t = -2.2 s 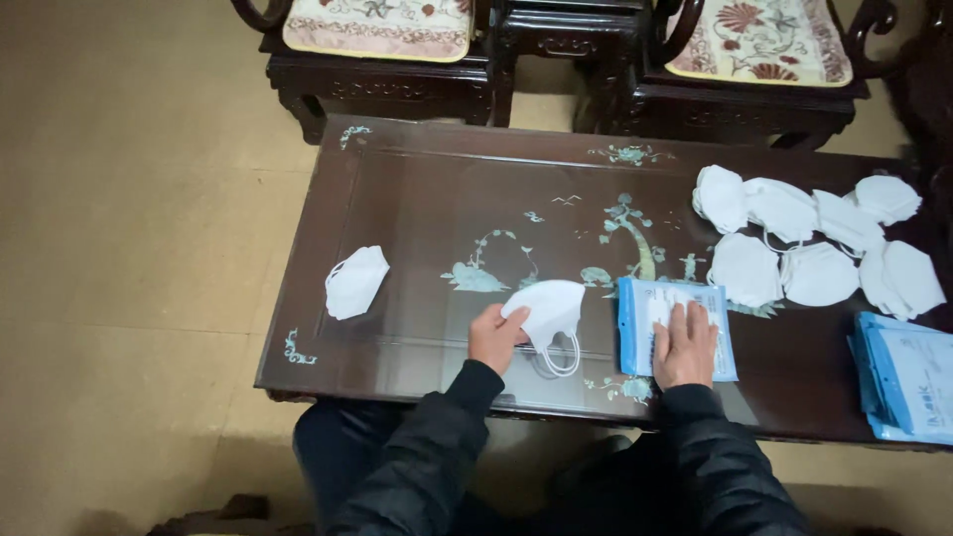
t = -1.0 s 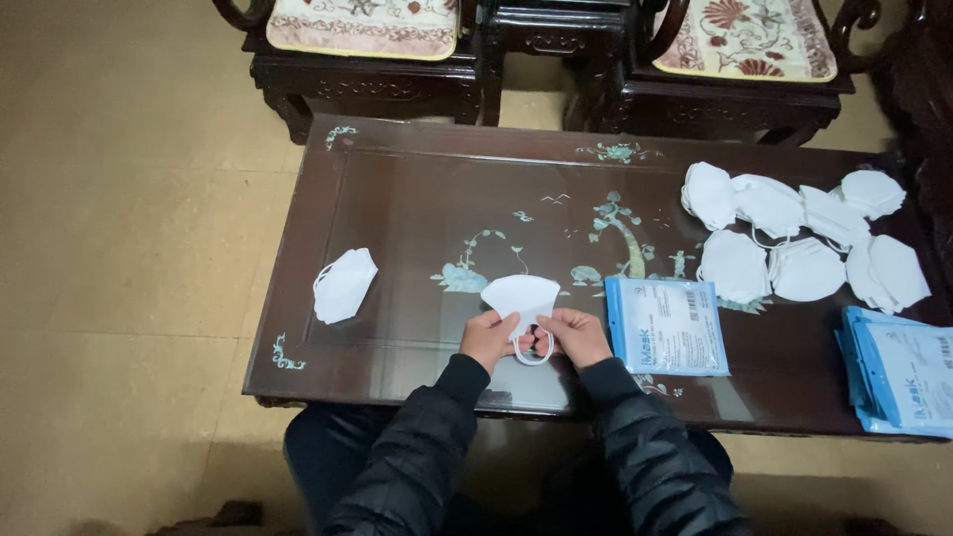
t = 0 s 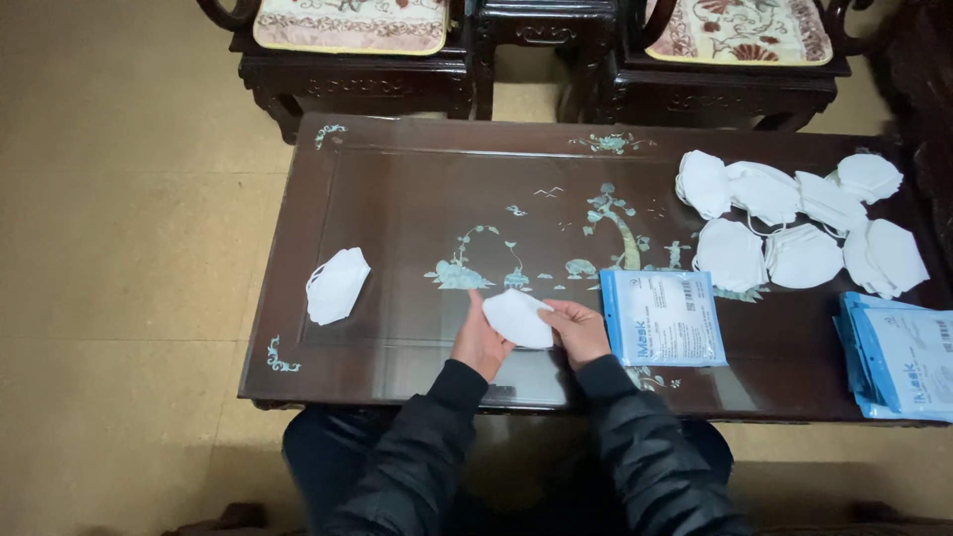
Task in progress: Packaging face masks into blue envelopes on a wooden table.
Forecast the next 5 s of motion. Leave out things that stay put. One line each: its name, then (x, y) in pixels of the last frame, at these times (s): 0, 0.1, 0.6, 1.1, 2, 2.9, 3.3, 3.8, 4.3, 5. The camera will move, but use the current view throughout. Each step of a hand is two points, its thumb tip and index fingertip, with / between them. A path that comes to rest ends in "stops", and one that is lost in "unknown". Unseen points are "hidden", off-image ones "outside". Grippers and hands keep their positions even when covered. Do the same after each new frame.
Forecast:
blue mask envelope: (663, 317) (663, 317) (663, 317) (661, 315) (663, 318) (565, 318) (565, 315) (566, 314) (563, 316) (563, 322)
left hand: (472, 283)/(506, 293) (515, 294)/(508, 298) (515, 306)/(509, 302) (514, 307)/(510, 302) (514, 310)/(507, 304) (524, 312)/(513, 310) (566, 310)/(546, 305) (565, 319)/(541, 324) (556, 311)/(548, 315) (490, 305)/(481, 297)
right hand: (538, 311)/(542, 305) (539, 308)/(546, 303) (614, 311)/(636, 294) (606, 326)/(631, 318) (619, 332)/(630, 315) (546, 326)/(555, 319) (568, 315)/(579, 285) (568, 315)/(579, 286) (560, 319)/(572, 289) (544, 323)/(557, 289)

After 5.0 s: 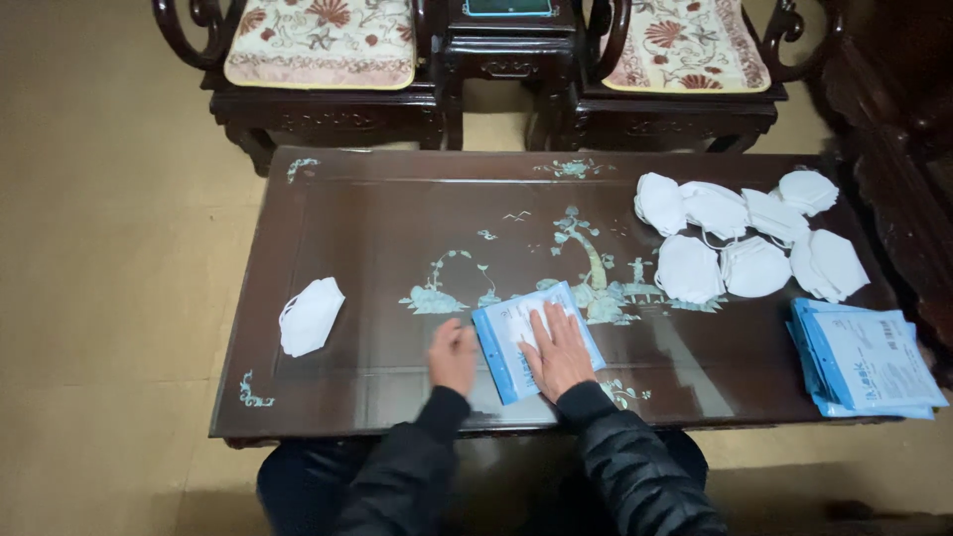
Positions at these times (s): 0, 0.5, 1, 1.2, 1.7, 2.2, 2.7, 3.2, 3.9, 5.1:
blue mask envelope: (538, 342) (625, 331) stops
white folded face mask: (311, 316) (311, 316) (313, 313) (312, 312) (311, 307) (491, 311) (499, 321) (497, 318) (497, 327) (490, 340)
left hand: (467, 329)/(458, 322) (441, 330)/(436, 321) (317, 330)/(285, 320) (315, 328)/(278, 312) (314, 320)/(299, 322) (473, 328)/(467, 321) (475, 331)/(472, 330) (491, 336)/(483, 334) (483, 344)/(485, 339) (489, 333)/(481, 330)
right hand: (521, 344)/(532, 311) (608, 326)/(619, 304) (608, 325)/(617, 304) (608, 324)/(616, 302) (608, 324)/(615, 303) (604, 326)/(614, 304) (518, 339)/(519, 319) (508, 334)/(509, 335) (521, 335)/(515, 336) (577, 333)/(609, 312)

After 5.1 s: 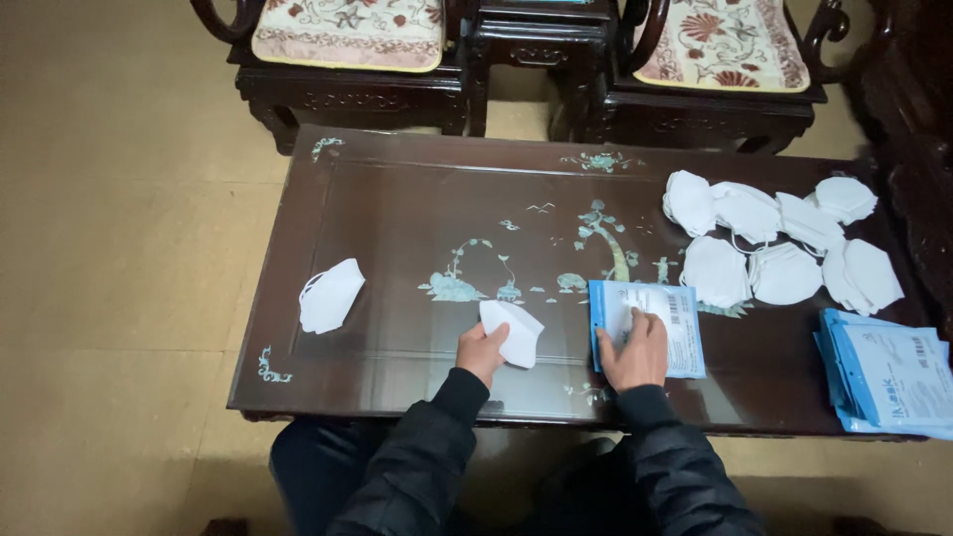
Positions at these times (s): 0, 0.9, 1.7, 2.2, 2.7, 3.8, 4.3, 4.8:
blue mask envelope: (645, 329) (649, 328) (616, 323) (568, 336) (565, 337) (565, 337) (564, 338) (611, 330)
white folded face mask: (512, 331) (515, 331) (546, 344) (524, 342) hidden hidden hidden hidden
left hand: (512, 323)/(503, 320) (513, 323)/(507, 321) (546, 336)/(540, 335) (524, 337)/(519, 335) (561, 328)/(537, 326) (555, 337)/(542, 337) (536, 339)/(525, 339) (476, 332)/(472, 321)
right hand: (601, 328)/(636, 309) (604, 331)/(620, 321) (592, 340)/(599, 332) (549, 341)/(560, 334) (567, 334)/(585, 304) (562, 337)/(580, 304) (555, 340)/(573, 306) (597, 327)/(612, 304)

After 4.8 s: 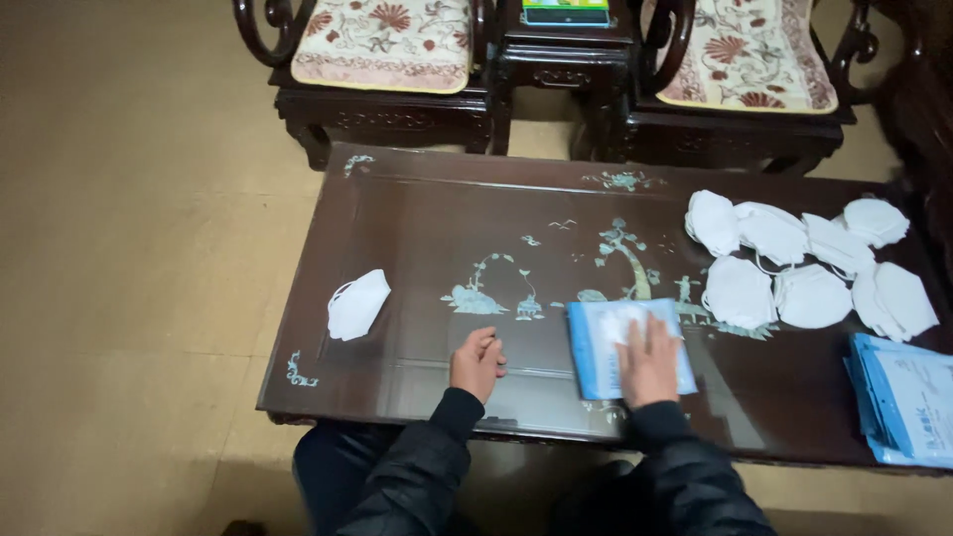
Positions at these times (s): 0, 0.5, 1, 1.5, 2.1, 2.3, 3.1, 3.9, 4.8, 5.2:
blue mask envelope: (631, 348) (680, 356) (680, 356) (680, 356) (680, 356) (680, 356) (680, 356) (681, 356) (571, 343) (575, 347)
white folded face mask: (359, 304) (359, 303) (363, 300) (535, 316) (535, 316) (537, 318) (529, 352) (528, 347) (521, 348) (534, 356)
left hand: (496, 346)/(493, 335) (359, 326)/(337, 319) (363, 320)/(349, 305) (515, 332)/(510, 328) (529, 339)/(527, 337) (529, 339)/(527, 338) (496, 318)/(520, 322) (528, 336)/(523, 333) (528, 347)/(518, 346) (547, 324)/(547, 337)
right hand: (617, 345)/(632, 322) (665, 357)/(681, 331) (657, 354)/(670, 332) (655, 354)/(680, 333) (542, 338)/(545, 345) (540, 340)/(548, 353) (546, 346)/(553, 336) (625, 364)/(654, 349) (543, 363)/(551, 365) (574, 350)/(590, 319)

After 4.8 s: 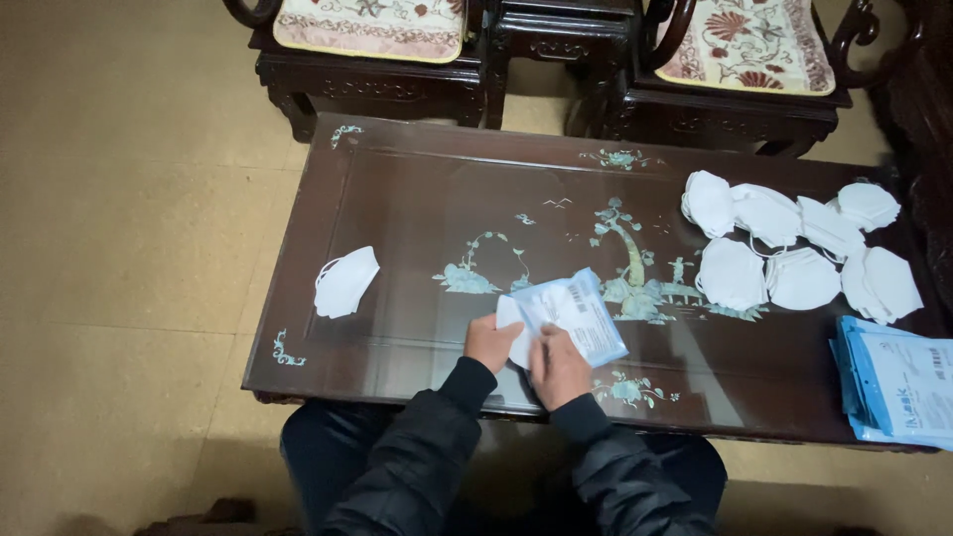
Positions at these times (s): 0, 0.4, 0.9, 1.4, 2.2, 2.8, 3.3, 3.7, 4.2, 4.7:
blue mask envelope: (567, 323) (572, 327) (571, 328) (569, 328) (571, 330) (656, 326) stops
white folded face mask: (347, 281) (347, 281) (347, 281) (347, 281) (347, 281) (347, 281) (351, 278) (352, 278) (354, 273) (525, 295)
left hand: (522, 326)/(512, 325) (546, 304)/(544, 316) (573, 320)/(559, 323) (561, 323)/(547, 326) (488, 316)/(482, 311) (459, 309)/(454, 301) (345, 295)/(322, 279) (345, 296)/(321, 276) (340, 284)/(328, 281) (503, 307)/(499, 304)
right hand: (539, 342)/(546, 345) (570, 330)/(587, 299) (568, 332)/(586, 298) (565, 333)/(579, 299) (560, 330)/(576, 300) (644, 323)/(658, 301) stops

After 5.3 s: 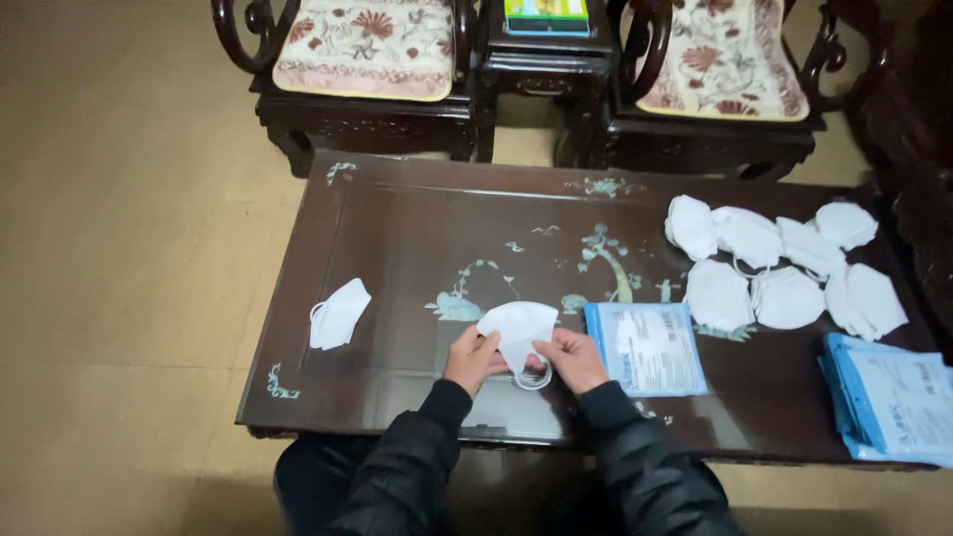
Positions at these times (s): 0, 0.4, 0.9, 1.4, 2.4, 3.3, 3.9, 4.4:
blue mask envelope: (645, 348) (645, 348) (645, 348) (645, 348) (649, 351) (558, 350) stops
white folded face mask: (518, 328) (517, 321) (522, 326) (517, 360) (514, 344) (509, 345) hidden hidden
left hand: (500, 333)/(499, 328) (516, 339)/(512, 342) (511, 346)/(513, 342) (493, 336)/(508, 325) (515, 338)/(506, 335) (505, 322)/(513, 333) (555, 343)/(541, 340) (551, 345)/(537, 345)
right hand: (533, 344)/(532, 337) (529, 344)/(530, 349) (535, 350)/(532, 346) (535, 353)/(537, 342) (607, 356)/(626, 346) (552, 355)/(569, 334) (557, 356)/(574, 323) (554, 357)/(569, 324)

